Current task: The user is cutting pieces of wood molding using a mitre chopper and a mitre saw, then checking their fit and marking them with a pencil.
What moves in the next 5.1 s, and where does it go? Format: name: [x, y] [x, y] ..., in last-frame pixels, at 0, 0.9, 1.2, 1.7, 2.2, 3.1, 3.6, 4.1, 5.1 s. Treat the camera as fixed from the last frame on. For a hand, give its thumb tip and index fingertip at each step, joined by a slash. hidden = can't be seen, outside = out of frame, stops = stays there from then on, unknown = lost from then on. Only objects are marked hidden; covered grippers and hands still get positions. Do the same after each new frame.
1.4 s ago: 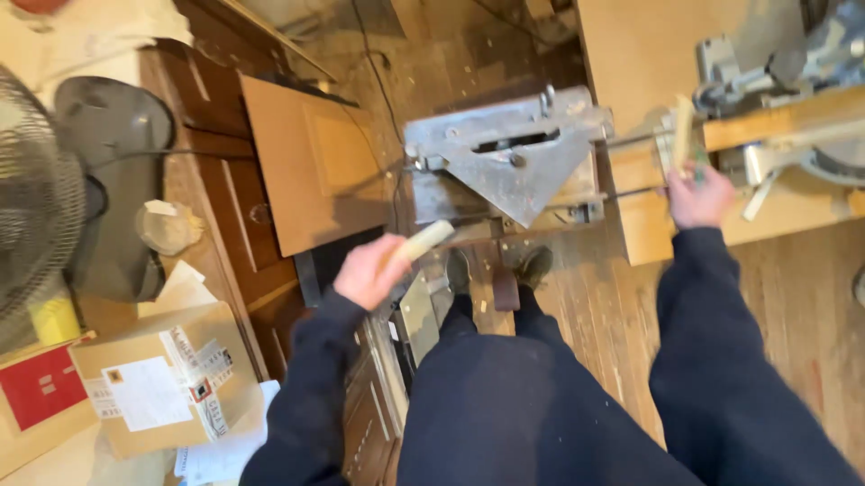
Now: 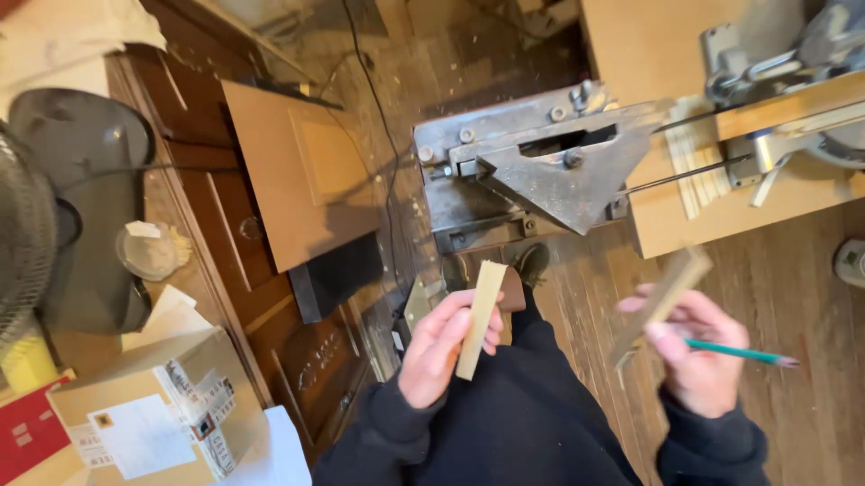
short wood molding piece: [480, 320] [534, 375] [536, 356] [626, 216] [662, 189] [725, 246] [720, 259] [738, 305] [650, 214]
short wood molding piece: [660, 306] [629, 317] [696, 292] [726, 199] [697, 157] [671, 172] [640, 174] [723, 281] [746, 310]
teal pencil: [737, 352] [663, 352] [750, 318] [812, 248] [776, 229] [744, 246] [726, 254] [800, 386] [793, 364]
left hand: [466, 312]/[496, 295] [530, 377]/[546, 339] [513, 361]/[537, 324] [608, 253]/[624, 180] [615, 224]/[639, 165] [688, 260]/[715, 211] [682, 271]/[714, 221] [718, 297]/[758, 241] [652, 218]/[628, 216]
right hand: [655, 321]/[658, 284] [566, 347]/[573, 284] [696, 284]/[657, 240] [680, 222]/[695, 144] [619, 199]/[645, 163] [599, 216]/[624, 180] [597, 223]/[630, 195] [665, 308]/[730, 288] [745, 339]/[746, 332]

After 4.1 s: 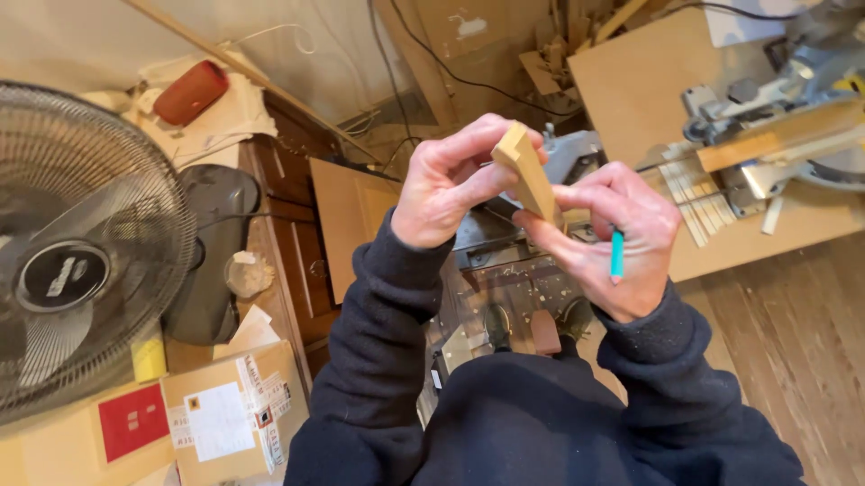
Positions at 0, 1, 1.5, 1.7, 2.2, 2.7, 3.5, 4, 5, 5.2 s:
short wood molding piece: [520, 173] [653, 244] [661, 217] stops
short wood molding piece: [534, 175] [762, 327] [762, 299] [738, 269] [656, 280] [642, 288] [725, 212] [653, 246] [532, 347] [530, 358]
longer wood molding piece: hidden hidden hidden [824, 151] [817, 164] [826, 165] [804, 228] [767, 270] [662, 373] [658, 383]
teal pencil: [616, 254] [822, 381] [815, 348] [782, 312] [849, 164] [858, 185] [828, 330] outside outside outside
left hand: [511, 171]/[531, 141] [662, 249]/[639, 249] [658, 256]/[642, 235] [719, 278]/[706, 258] [668, 284]/[666, 277] [654, 291]/[652, 282] [795, 231]/[785, 217] [711, 230]/[698, 217] [574, 330]/[559, 296] [571, 345]/[562, 309]
right hand: [527, 213]/[548, 185] [762, 355]/[766, 350] [766, 326]/[773, 320] [749, 292]/[752, 288] [805, 158]/[801, 173] [810, 179]/[799, 192] [769, 318]/[777, 306] [841, 373]/[799, 348] [770, 450]/[790, 421] [773, 454]/[789, 425]

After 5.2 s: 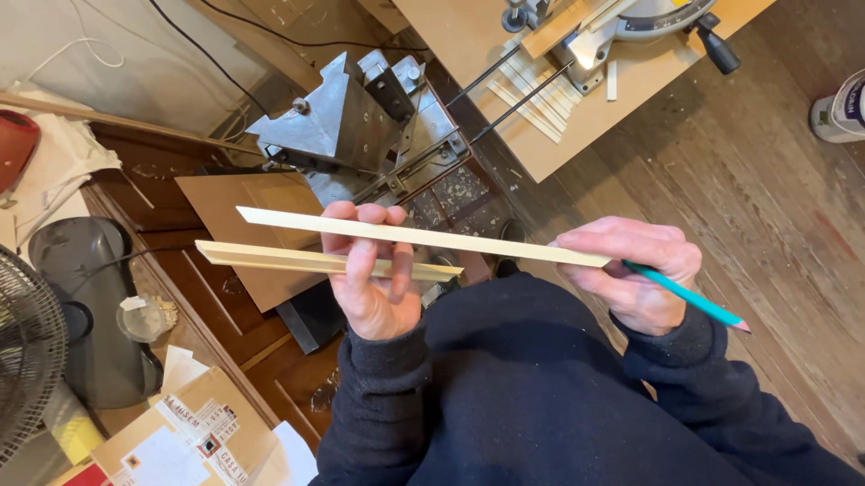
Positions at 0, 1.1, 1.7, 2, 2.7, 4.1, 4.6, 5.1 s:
short wood molding piece: [327, 263] [449, 191] [616, 155] [610, 170] [489, 218] [483, 207] [477, 211] [476, 211]
longer wood molding piece: [422, 238] [427, 204] [449, 216] [450, 247] [450, 237] [435, 223] [427, 225] [425, 227]
teal pencil: [684, 294] [504, 256] [719, 176] [719, 184] [578, 209] [606, 226] [598, 223] [597, 218]
left hand: [365, 237]/[344, 207] [468, 214]/[460, 171] [435, 219]/[454, 182] [433, 209]/[458, 206] [446, 230]/[459, 191] [447, 226]/[441, 212] [441, 234]/[435, 220] [435, 233]/[427, 216]
right hand: [568, 264]/[568, 233] [443, 245]/[447, 210] [617, 176]/[600, 143] [614, 189]/[629, 157] [477, 221]/[504, 185] [484, 240]/[516, 214] [483, 246]/[514, 221] [483, 245]/[517, 224]

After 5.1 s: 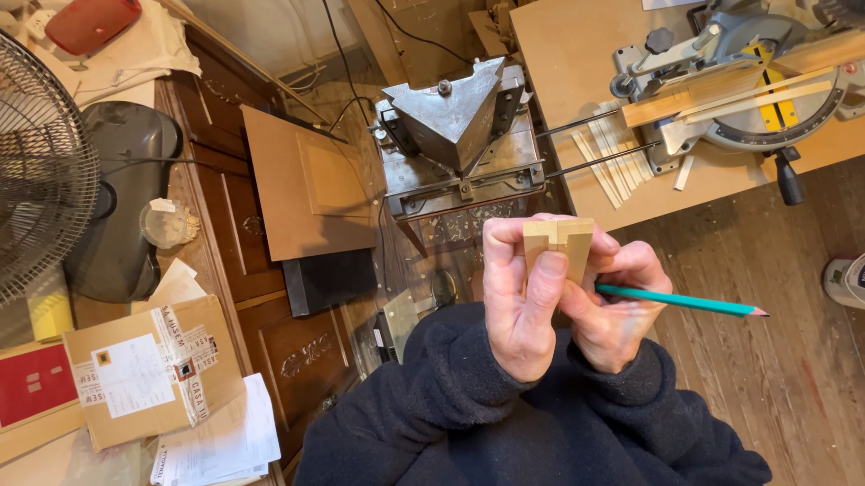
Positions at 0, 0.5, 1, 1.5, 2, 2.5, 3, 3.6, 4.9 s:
short wood molding piece: [578, 252] [571, 241] [571, 242] [571, 220] [565, 273] [576, 294] [575, 296] [566, 294] [573, 281]
longer wood molding piece: [538, 248] [533, 237] [534, 235] [540, 230] [539, 265] [547, 279] [546, 281] [540, 276] [549, 269]
teal pencil: [680, 300] [667, 287] [659, 275] [615, 345] [688, 239] [718, 270] [720, 277] [704, 316] [704, 245]
left hand: [557, 257]/[548, 240] [551, 246]/[545, 227] [551, 245]/[541, 225] [558, 239]/[543, 218] [552, 258]/[549, 236] [564, 285]/[557, 264] [564, 286]/[555, 268] [556, 274]/[553, 254] [565, 268]/[558, 251]
right hand: [557, 285]/[596, 278] [552, 276]/[587, 255] [545, 274]/[584, 263] [583, 232]/[581, 213] [571, 247]/[575, 223] [582, 264]/[580, 252] [580, 266]/[579, 260] [575, 260]/[597, 231] [578, 248]/[576, 228]

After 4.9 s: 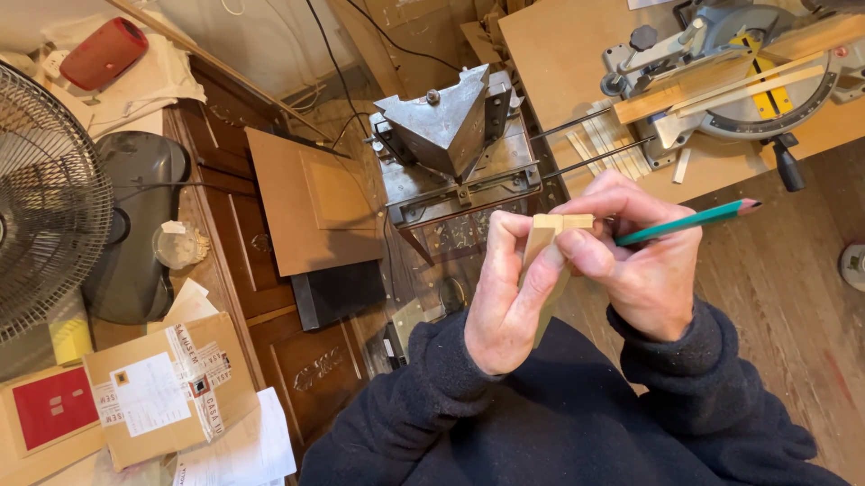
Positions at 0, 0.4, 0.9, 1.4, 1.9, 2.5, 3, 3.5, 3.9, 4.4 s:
short wood molding piece: [564, 267] [559, 269] [553, 279] [520, 255] [483, 212] [499, 239] [522, 264] [534, 276] [532, 286] [528, 291]
longer wood molding piece: [539, 257] [536, 253] [533, 268] [500, 271] [466, 229] [484, 258] [503, 275] [512, 284] [512, 301] [511, 311]
teal pencil: [687, 223] [664, 234] [635, 305] [634, 258] [590, 296] [580, 281] [592, 288] [613, 302] [610, 298] [605, 293]
left hand: [555, 254]/[548, 239] [548, 252]/[545, 236] [548, 252]/[545, 233] [483, 186]/[496, 178] [424, 152]/[428, 142] [436, 181]/[455, 179] [473, 212]/[485, 211] [487, 235]/[499, 226] [465, 250]/[463, 206] [459, 278]/[462, 233]
right hand: [566, 234]/[564, 216] [560, 232]/[560, 213] [556, 249]/[565, 218] [573, 275]/[559, 262] [515, 292]/[516, 275] [555, 321]/[514, 298] [554, 322]/[519, 301] [561, 322]/[520, 317] [573, 334]/[524, 331] [581, 333]/[535, 333]

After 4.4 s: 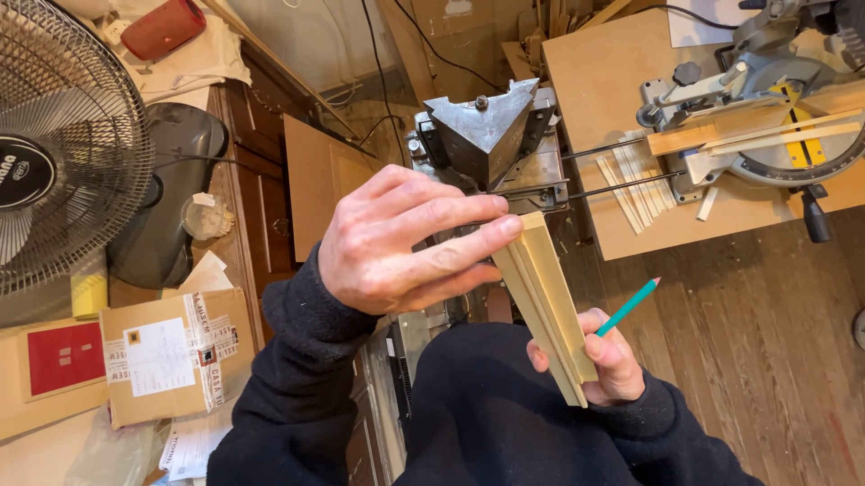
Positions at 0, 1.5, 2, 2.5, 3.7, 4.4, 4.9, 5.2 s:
short wood molding piece: [557, 293] [559, 297] [559, 297] [547, 289] [473, 193] [439, 164] stops
longer wood molding piece: [538, 311] [537, 303] [536, 300] [534, 299] [484, 219] [452, 193] stops
teal pencil: [627, 308] [645, 326] [646, 329] [643, 328] [656, 238] [592, 286] stops
left hand: [500, 266]/[515, 220] [506, 255]/[521, 256] [510, 251]/[523, 243] [492, 220]/[511, 227] [480, 167]/[467, 178] [446, 145]/[443, 149] stops
right hand: [599, 344]/[551, 340] [588, 351]/[549, 334] [586, 346]/[546, 334] [578, 342]/[544, 326] [641, 259]/[600, 234] [621, 304]/[620, 276] [609, 306]/[608, 275] [610, 306]/[605, 273]

